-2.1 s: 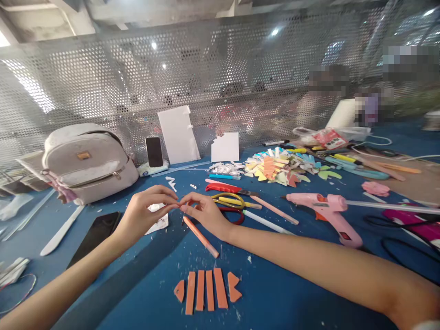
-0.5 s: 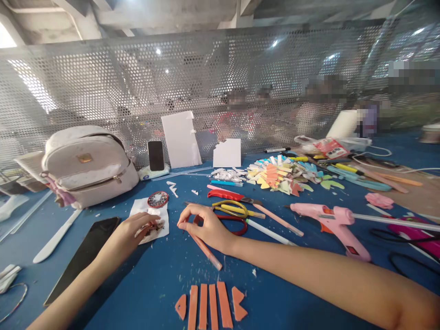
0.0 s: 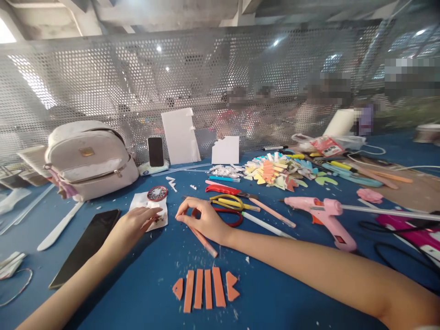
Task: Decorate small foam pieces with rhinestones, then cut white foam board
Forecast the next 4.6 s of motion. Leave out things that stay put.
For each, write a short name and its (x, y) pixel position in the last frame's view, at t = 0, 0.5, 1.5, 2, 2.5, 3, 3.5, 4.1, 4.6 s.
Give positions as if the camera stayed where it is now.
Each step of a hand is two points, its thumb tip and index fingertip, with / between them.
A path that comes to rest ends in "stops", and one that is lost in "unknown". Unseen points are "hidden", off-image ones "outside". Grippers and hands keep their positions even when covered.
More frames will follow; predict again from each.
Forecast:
left hand: (155, 218)/(163, 214) (153, 217)/(163, 200) (146, 203)/(145, 198) (149, 206)/(143, 200) (171, 222)/(165, 205) (170, 229)/(165, 209) stops
right hand: (176, 216)/(178, 219) (175, 218)/(177, 221) (176, 218)/(177, 221) (176, 220)/(178, 222) (180, 219)/(183, 223) (184, 227)/(187, 228) (184, 229)/(188, 229) stops

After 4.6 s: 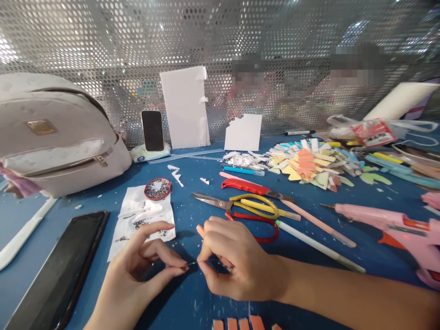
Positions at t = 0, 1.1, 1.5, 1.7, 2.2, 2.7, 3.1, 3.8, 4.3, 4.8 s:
left hand: (182, 260)/(170, 226) (182, 259)/(171, 230) (180, 260)/(172, 233) (181, 260)/(173, 234) (180, 260)/(173, 234) (180, 263)/(176, 253) (184, 261)/(178, 245) (183, 257)/(173, 235) (184, 259)/(172, 230) (184, 259)/(171, 231)
right hand: (205, 257)/(211, 269) (206, 257)/(213, 267) (206, 257)/(211, 267) (204, 260)/(209, 270) (202, 260)/(206, 267) (197, 268)/(202, 272) (195, 259)/(200, 262) (207, 256)/(216, 263) stops

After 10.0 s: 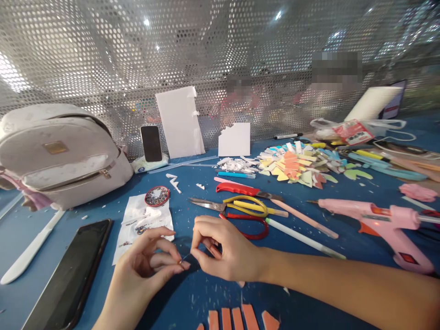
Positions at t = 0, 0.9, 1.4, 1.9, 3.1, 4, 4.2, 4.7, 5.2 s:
left hand: (183, 261)/(171, 235) (183, 260)/(170, 235) (183, 260)/(170, 236) (184, 261)/(171, 235) (185, 262)/(173, 239) (182, 262)/(171, 238) (183, 262)/(172, 237) (178, 255)/(166, 234) (178, 253)/(164, 231)
right hand: (196, 254)/(201, 254) (196, 253)/(202, 253) (196, 253)/(202, 255) (196, 254)/(202, 256) (191, 261)/(194, 262) (194, 254)/(198, 255) (194, 255)/(199, 258) (194, 250)/(199, 253) (195, 250)/(202, 253)

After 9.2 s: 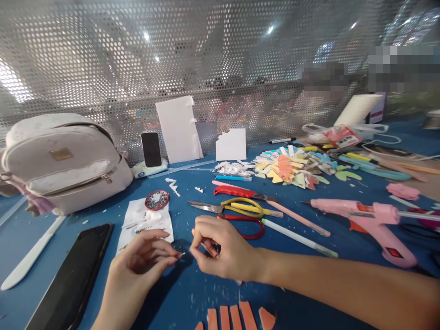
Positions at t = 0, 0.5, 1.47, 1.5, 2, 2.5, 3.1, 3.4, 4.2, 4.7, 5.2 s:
thin metal needle: (185, 252) (186, 255) (186, 257) (186, 257) (183, 262) (186, 244) hidden hidden hidden (186, 249) (188, 255)
left hand: (176, 251)/(167, 235) (177, 256)/(169, 237) (178, 256)/(169, 236) (178, 256)/(169, 237) (178, 255)/(169, 233) (182, 231)/(180, 201) (189, 225)/(200, 205) (187, 215)/(190, 193) (190, 232)/(185, 236) (176, 245)/(177, 246) (176, 252)/(177, 256)
right hand: (195, 250)/(201, 253) (195, 251)/(203, 256) (197, 253)/(202, 259) (197, 253)/(202, 260) (189, 265)/(193, 266) (187, 248)/(189, 249) (185, 243)/(188, 241) (194, 224)/(193, 229) (193, 230)/(196, 237) (197, 250)/(218, 256) (202, 261)/(224, 262)

